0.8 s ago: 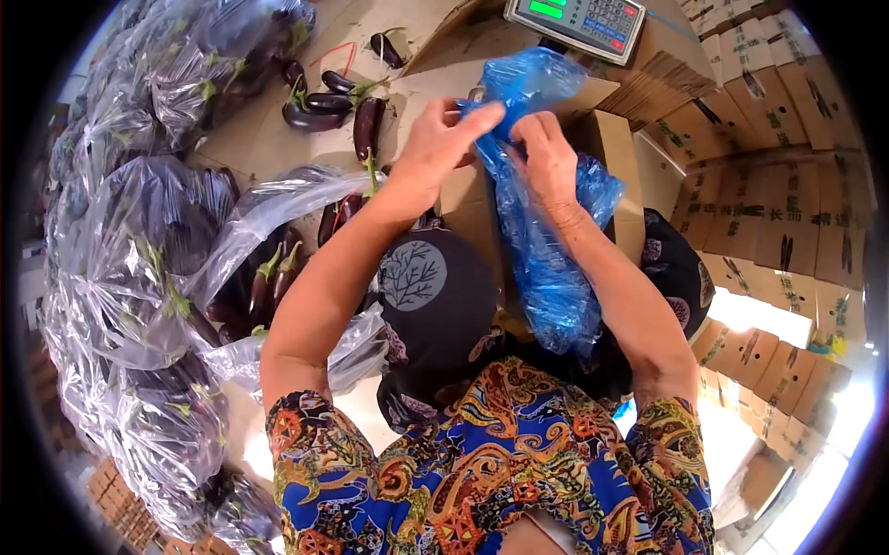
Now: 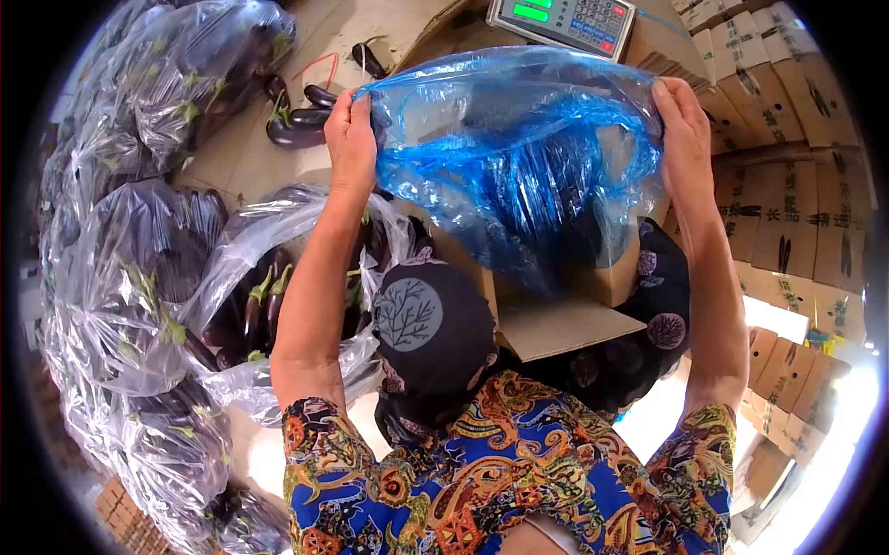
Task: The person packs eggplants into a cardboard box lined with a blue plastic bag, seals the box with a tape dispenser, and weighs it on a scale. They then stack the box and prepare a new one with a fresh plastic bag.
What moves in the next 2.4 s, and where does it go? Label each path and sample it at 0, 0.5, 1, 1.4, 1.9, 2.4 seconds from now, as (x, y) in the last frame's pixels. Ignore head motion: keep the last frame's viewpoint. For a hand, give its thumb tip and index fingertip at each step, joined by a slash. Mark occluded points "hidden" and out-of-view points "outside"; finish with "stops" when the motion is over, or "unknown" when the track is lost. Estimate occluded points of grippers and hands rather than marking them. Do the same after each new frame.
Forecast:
blue plastic bag: (514, 164) (522, 195) (519, 194) (524, 218) (531, 200) (541, 205)
left hand: (365, 96)/(377, 100) (415, 148)/(419, 151) (388, 127)/(396, 130) (415, 188)/(422, 191) (439, 223)/(461, 164) (464, 267)/(487, 250)
right hand: (659, 86)/(648, 90) (594, 100)/(588, 101) (618, 65)/(623, 75) (618, 131)/(619, 130) (596, 277)/(585, 242) (608, 230)/(611, 231)

